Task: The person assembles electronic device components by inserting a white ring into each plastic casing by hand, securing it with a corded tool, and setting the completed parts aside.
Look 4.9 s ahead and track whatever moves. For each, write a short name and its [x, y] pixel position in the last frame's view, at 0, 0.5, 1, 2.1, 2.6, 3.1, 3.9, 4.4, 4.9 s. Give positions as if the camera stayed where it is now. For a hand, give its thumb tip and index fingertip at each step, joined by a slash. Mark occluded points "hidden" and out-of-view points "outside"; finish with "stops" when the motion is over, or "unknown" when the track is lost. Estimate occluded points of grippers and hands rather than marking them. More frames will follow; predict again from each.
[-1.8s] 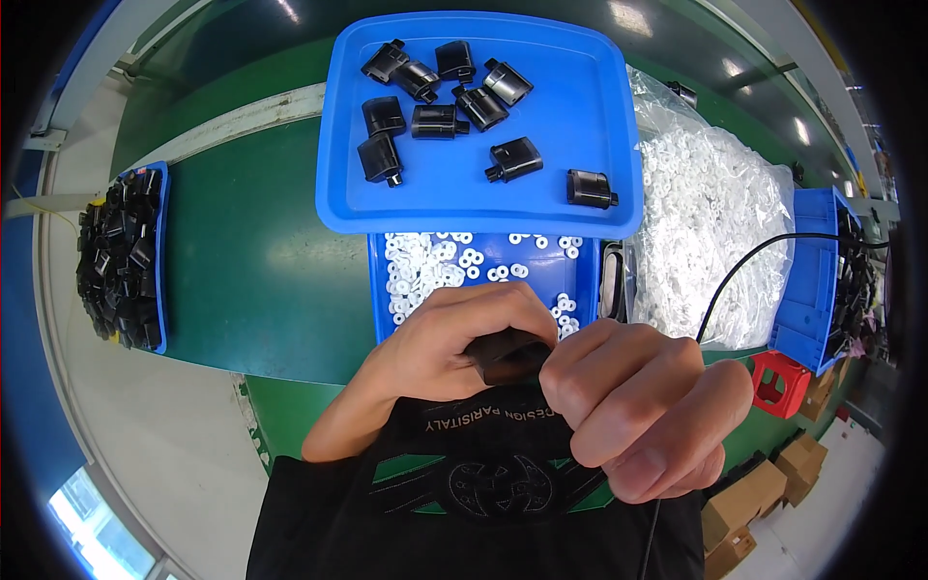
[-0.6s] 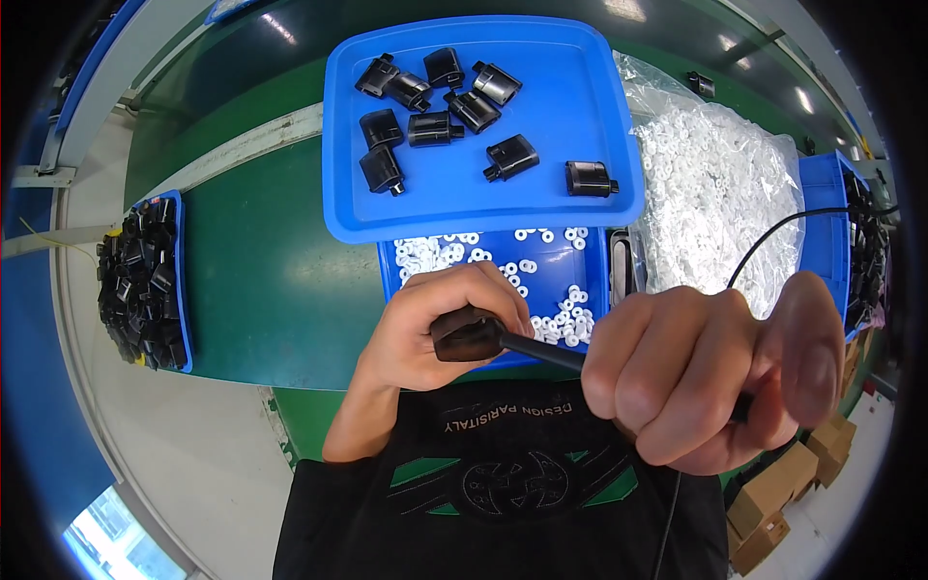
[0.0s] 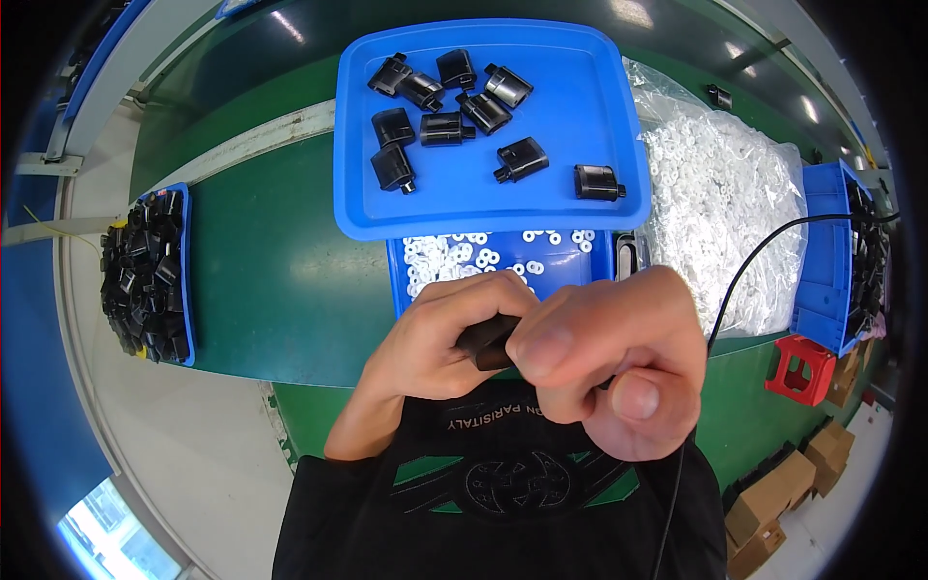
black plastic casing: [490, 342] [299, 127] hidden [331, 79] [331, 79] hidden hidden hidden hidden
black plastic casing: [392, 126] [392, 126] [392, 126] [502, 292] [509, 331] [520, 313] [517, 348] [519, 353] [510, 344]
black rod-shaped tool: [598, 314] [608, 301] [598, 301] hidden hidden hidden [603, 380] hidden hidden
small white ring: hidden hidden hidden [541, 301] [506, 323] hidden hidden hidden hidden
left hand: [524, 353]/[540, 322] [326, 142]/[316, 118] [339, 106]/[329, 79] [481, 315]/[491, 227] [473, 349]/[502, 242] [445, 333]/[468, 234] [535, 363]/[548, 333] [537, 373]/[549, 335] [532, 362]/[537, 331]
right hand: [677, 385]/[535, 333] [572, 292]/[564, 277] [524, 290]/[526, 278] [531, 318]/[545, 283] [517, 364]/[519, 301] [523, 344]/[542, 292] [749, 449]/[702, 500] [719, 413]/[625, 421] [677, 418]/[599, 420]

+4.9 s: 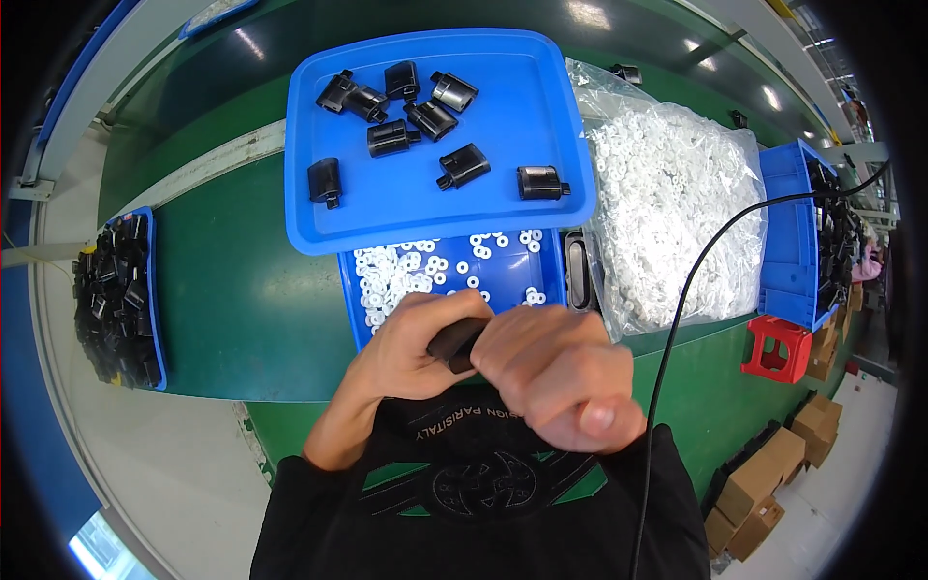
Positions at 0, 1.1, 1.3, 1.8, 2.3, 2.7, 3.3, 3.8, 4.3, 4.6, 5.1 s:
black plastic casing: [458, 345] [448, 369] [450, 372] [442, 343] [255, 125] [276, 87] [276, 87] hidden hidden hidden hidden
black plastic casing: [336, 93] [336, 93] [336, 93] [336, 93] [336, 93] [336, 93] [331, 129] [403, 296] [447, 322] [446, 322] [460, 307]
small white ring: hidden hidden hidden hidden hidden hidden hidden [494, 330] [484, 322] [478, 317] [469, 310]
left hand: [482, 362]/[483, 330] [473, 392]/[481, 357] [471, 390]/[479, 356] [454, 369]/[459, 333] [269, 125]/[254, 123] [269, 86]/[251, 75] [330, 161]/[329, 110] [340, 330]/[387, 257] [390, 355]/[457, 309] [386, 361]/[465, 307] [385, 320]/[451, 260]
right hand: [617, 400]/[542, 409] [632, 420]/[531, 454] [629, 449]/[528, 465] [778, 422]/[688, 458] [479, 307]/[481, 286] [477, 305]/[482, 300] [484, 310]/[487, 294] [483, 338]/[498, 306] [468, 374]/[458, 304] [468, 366]/[460, 305] [475, 351]/[477, 294]

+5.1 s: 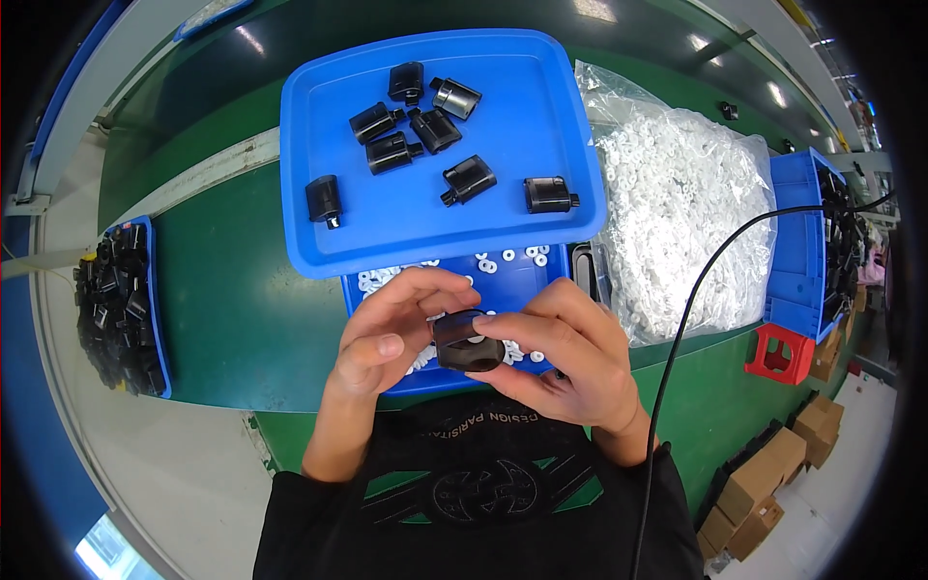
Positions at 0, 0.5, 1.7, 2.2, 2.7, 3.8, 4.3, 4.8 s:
black plastic casing: [467, 341] [453, 352] [460, 404] [450, 460] [455, 425] [378, 413] [216, 373] [239, 113]
black rod-shaped tool: hidden hidden [557, 421] hidden hidden [458, 407] hidden hidden
small white ring: [476, 338] [461, 346] [451, 348] hidden hidden hidden [347, 302] hidden
left hand: [389, 348]/[457, 279] [384, 352]/[446, 284] [495, 361]/[476, 349] [505, 375]/[486, 353] [513, 363]/[495, 345] [478, 353]/[450, 338] [390, 298]/[368, 290] [261, 120]/[241, 104]
right hand: [481, 377]/[484, 325] [474, 377]/[472, 331] [628, 438]/[631, 468] [577, 512]/[593, 535] [504, 473]/[552, 483] [595, 493]/[610, 507] [501, 326]/[507, 317] [477, 321]/[476, 308]

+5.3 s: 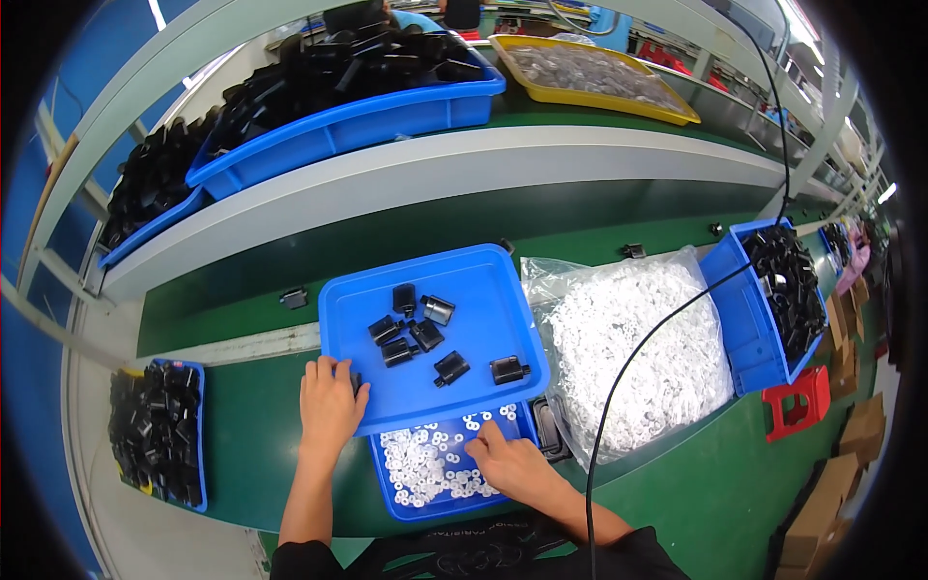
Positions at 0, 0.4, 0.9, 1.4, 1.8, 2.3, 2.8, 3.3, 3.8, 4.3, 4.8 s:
black plastic casing: [352, 383] [359, 392] [399, 408] [407, 445] [442, 461] [445, 462] [447, 468] [459, 470] [459, 475] [459, 480] [468, 483]
black rod-shaped tool: hidden hidden hidden hidden hidden hidden hidden [462, 458] [466, 463] [471, 470] [496, 466]
small white ring: hidden hidden hidden [474, 449] [461, 477] hidden hidden hidden hidden hidden hidden
left hand: [362, 387]/[346, 366] [374, 403]/[362, 372] [387, 412]/[397, 391] [392, 452]/[400, 409] [432, 488]/[427, 460] [446, 485]/[444, 454] [467, 483]/[468, 455] [471, 483]/[472, 459] [478, 486]/[470, 463] [479, 490]/[475, 465] [487, 496]/[479, 468]
right hand: [485, 457]/[485, 450] [498, 447]/[487, 438] [489, 435]/[485, 421] [476, 459]/[471, 438] [466, 500]/[460, 464] [462, 496]/[459, 455] [483, 496]/[475, 458] [515, 489]/[492, 501] [504, 502]/[464, 510] [551, 524]/[532, 507] [535, 487]/[475, 499]

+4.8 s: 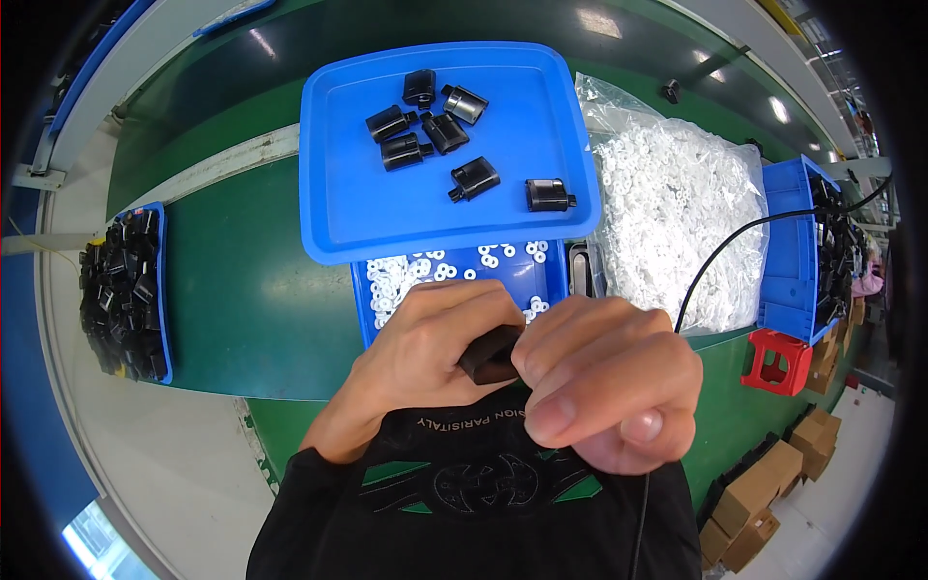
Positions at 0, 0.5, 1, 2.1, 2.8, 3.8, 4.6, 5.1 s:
black plastic casing: [492, 354] [449, 327] [392, 303] [290, 89] [290, 89] hidden hidden hidden
black plastic casing: [390, 123] [390, 123] [390, 123] [392, 117] [459, 288] [488, 335] [474, 311] [454, 302]
black rod-shaped tool: [582, 350] [605, 343] [623, 316] hidden hidden hidden [549, 343] [582, 310]
small white ring: hidden hidden hidden hidden [553, 316] hidden [474, 310] [454, 297]
left hand: [509, 372]/[507, 330] [471, 332]/[472, 306] [414, 315]/[413, 288] [395, 133]/[385, 102] [438, 323]/[416, 270] [455, 334]/[443, 280] [422, 317]/[429, 272] [490, 310]/[480, 285]
right hand: [665, 412]/[546, 418] [773, 439]/[720, 456] [529, 310]/[540, 293] [500, 310]/[503, 293] [532, 332]/[545, 295] [490, 353]/[501, 300] [481, 343]/[485, 293] [657, 366]/[554, 325]

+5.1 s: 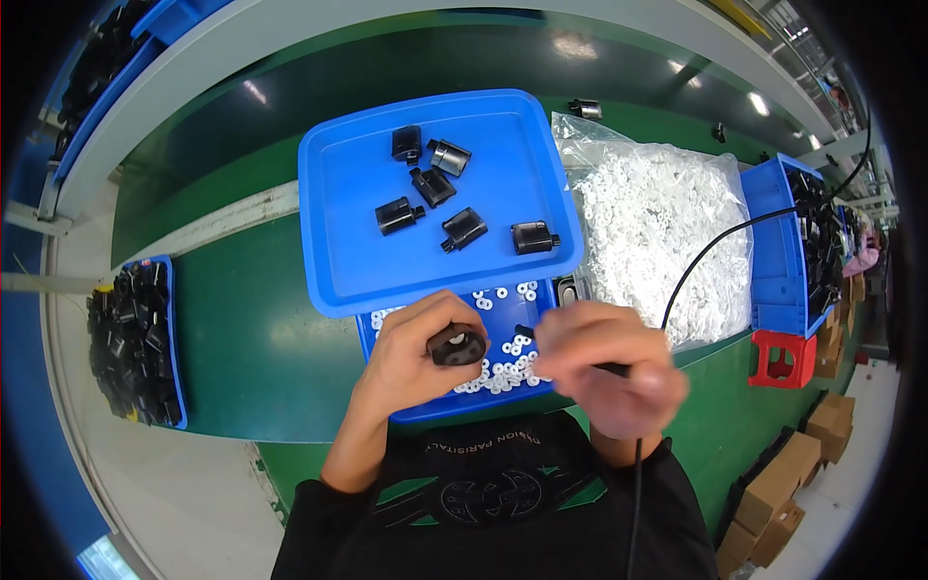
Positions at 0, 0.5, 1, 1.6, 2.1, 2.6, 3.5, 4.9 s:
black plastic casing: [457, 345] [477, 360] [487, 360] [487, 363] [465, 359] [443, 352] [438, 324] [381, 279]
black rod-shaped tool: [566, 349] hidden hidden hidden hidden [493, 360] [534, 369] hidden
left hand: [490, 349]/[479, 327] [501, 360]/[484, 338] [500, 366]/[490, 337] [500, 359]/[488, 337] [489, 362]/[475, 337] [477, 350]/[462, 333] [471, 350]/[473, 308] [358, 291]/[364, 253]
right hand: [634, 392]/[543, 363] [618, 424]/[517, 438] [614, 407]/[520, 427] [594, 395]/[524, 408] [542, 384]/[511, 402] [622, 393]/[555, 432] [735, 369]/[670, 414] [490, 342]/[486, 335]

